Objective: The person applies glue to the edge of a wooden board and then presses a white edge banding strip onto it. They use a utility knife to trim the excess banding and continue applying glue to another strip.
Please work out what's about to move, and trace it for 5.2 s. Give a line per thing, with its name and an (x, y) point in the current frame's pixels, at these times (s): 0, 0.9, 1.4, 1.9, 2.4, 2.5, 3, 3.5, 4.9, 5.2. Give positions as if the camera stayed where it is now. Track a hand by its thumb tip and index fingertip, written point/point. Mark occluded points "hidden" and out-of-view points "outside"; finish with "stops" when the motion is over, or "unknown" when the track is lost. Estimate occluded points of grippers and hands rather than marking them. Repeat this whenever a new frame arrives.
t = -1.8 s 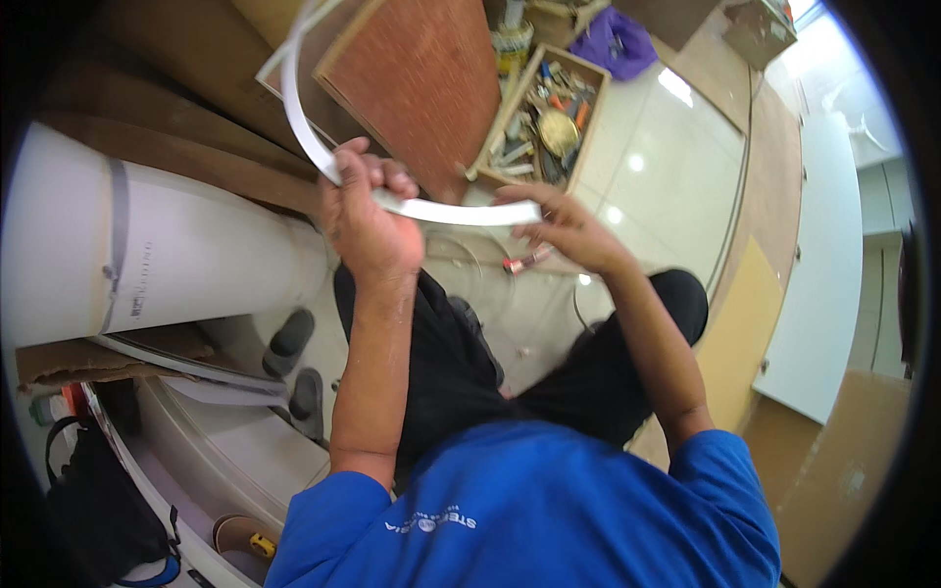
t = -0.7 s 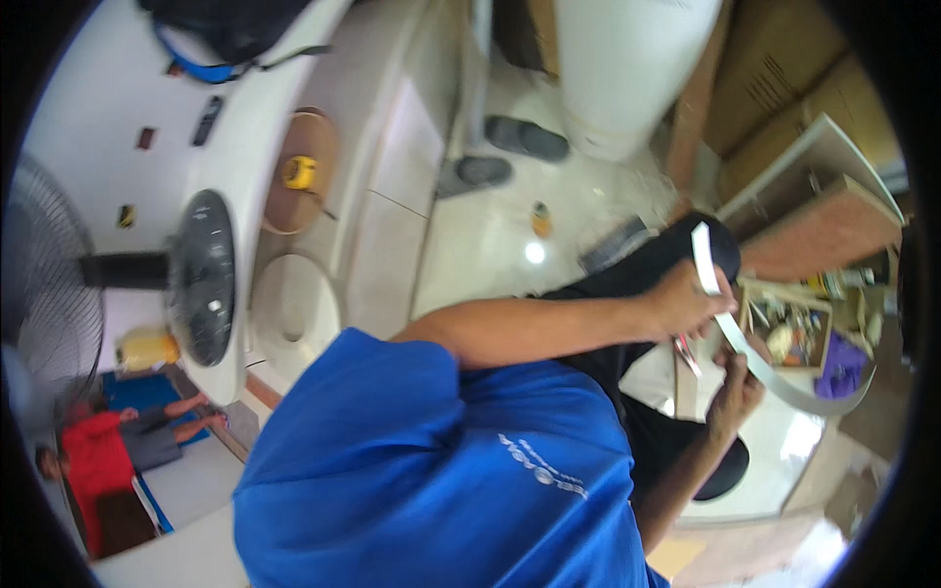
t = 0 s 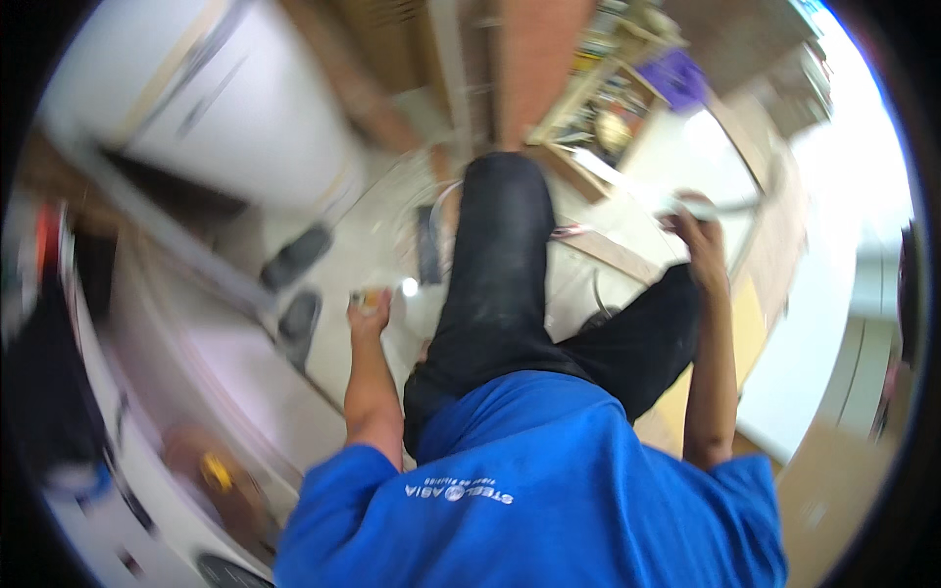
long white edge banding strip: (691, 209) (696, 214) (702, 225) (707, 215) (709, 211) (722, 221) (719, 218) (716, 214) (700, 218) (713, 220)
plastic bottle of amber glue: (365, 303) (630, 115) (641, 120) (655, 138) (651, 118) (629, 92) (644, 101) (645, 108) (661, 113) (680, 138)
left hand: (359, 290)/(368, 287) (649, 148)/(638, 139) (652, 154)/(643, 135) (664, 166)/(655, 145) (658, 150)/(650, 136) (647, 128)/(635, 114) (652, 135)/(645, 115) (647, 138)/(640, 110) (667, 152)/(661, 119) (686, 160)/(677, 143)
right hand: (682, 207)/(675, 197) (664, 228)/(674, 221) (667, 233)/(676, 225) (657, 223)/(662, 220) (660, 216)/(665, 213) (662, 216)/(666, 214) (664, 216)/(667, 213) (665, 211)/(667, 207) (653, 206)/(658, 202) (660, 212)/(664, 206)

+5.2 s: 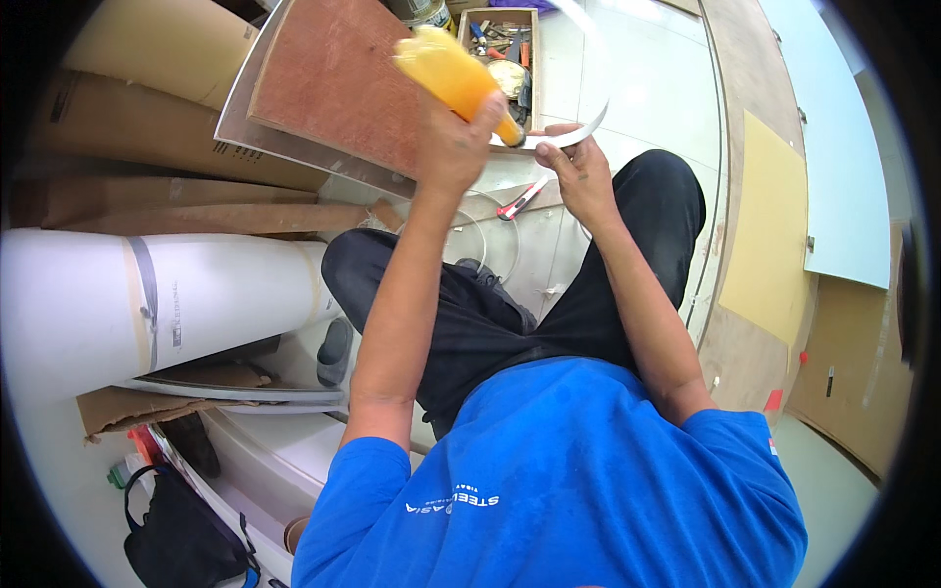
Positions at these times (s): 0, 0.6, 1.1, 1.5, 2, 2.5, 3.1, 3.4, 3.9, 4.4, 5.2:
long white edge banding strip: (606, 103) (576, 115) (542, 103) (540, 130) (558, 152) (555, 157) (549, 161) (533, 172) (556, 158) (536, 150) (538, 133)
plastic bottle of amber glue: (457, 81) (406, 78) (480, 116) (483, 110) (474, 109) (482, 110) (489, 110) (471, 112) (500, 94) (450, 89) (421, 82)
left hand: (492, 89)/(474, 79) (386, 62)/(413, 59) (531, 136)/(505, 103) (528, 119)/(512, 107) (519, 112)/(500, 102) (518, 116)/(515, 116) (525, 118)/(504, 110) (509, 113)/(482, 105) (540, 112)/(504, 84) (504, 100)/(466, 79) (459, 85)/(439, 79)
right hand: (540, 143)/(546, 132) (592, 107)/(562, 89) (572, 124)/(544, 123) (573, 134)/(551, 134) (568, 160)/(561, 129) (562, 169)/(564, 147) (578, 162)/(587, 142) (581, 166)/(590, 146) (589, 169)/(595, 148) (593, 163)/(602, 144) (602, 152)/(607, 132)

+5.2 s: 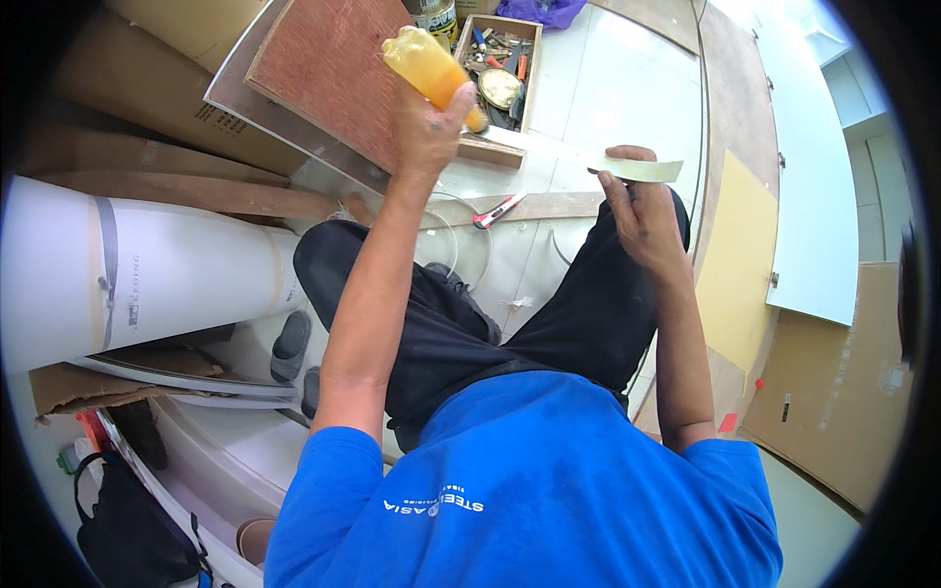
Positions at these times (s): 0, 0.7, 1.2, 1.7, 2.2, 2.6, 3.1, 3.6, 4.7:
long white edge banding strip: (544, 146) (566, 143) (564, 135) (573, 130) (573, 128) (568, 127) (573, 129) (570, 125) (554, 140)
plastic bottle of amber glue: (432, 75) (418, 65) (434, 64) (385, 55) (379, 55) (385, 69) (372, 63) (381, 45) (466, 68)
left hand: (471, 86)/(451, 76) (468, 78)/(451, 64) (467, 84)/(449, 63) (421, 64)/(404, 56) (412, 67)/(395, 57) (421, 81)/(406, 72) (410, 76)/(391, 64) (414, 56)/(393, 41) (514, 83)/(501, 73)
right hand: (604, 174)/(611, 155) (619, 173)/(625, 154) (622, 160)/(625, 141) (626, 156)/(628, 137) (633, 151)/(634, 136) (627, 145)/(626, 128) (631, 148)/(632, 132) (635, 147)/(634, 131) (605, 159)/(611, 140)

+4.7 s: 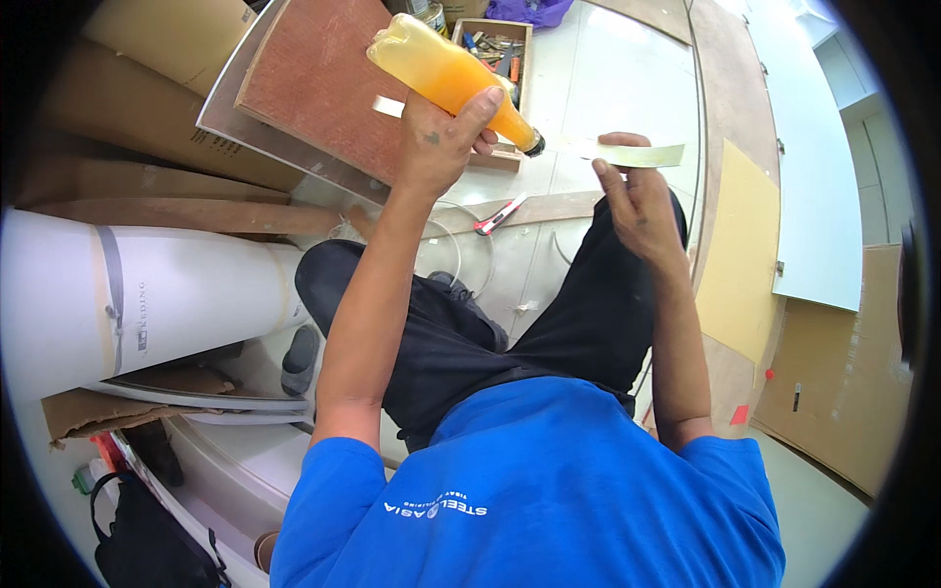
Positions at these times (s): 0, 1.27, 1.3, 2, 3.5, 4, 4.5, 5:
long white edge banding strip: (547, 147) (551, 185) (551, 187) (534, 191) (561, 137) (547, 143) stops
plastic bottle of amber glue: (453, 81) (498, 111) (497, 111) (249, 31) (239, 218) (225, 227) (228, 228) (246, 218)
curled white edge banding strip: (560, 253) (560, 253) (560, 253) (560, 253) (560, 253) (560, 253) (590, 260) (631, 211)
left hand: (503, 93)/(489, 83) (537, 110)/(516, 100) (534, 110)/(514, 100) (214, 37)/(252, 15) (226, 217)/(242, 205) (223, 229)/(233, 220) (224, 231)/(236, 221) (237, 222)/(252, 209)
right hand: (600, 163)/(604, 143) (577, 174)/(581, 149) (576, 173)/(579, 148) (604, 142)/(597, 127) (584, 153)/(579, 165) (608, 249)/(614, 237) (588, 286)/(584, 272) (634, 236)/(639, 225)

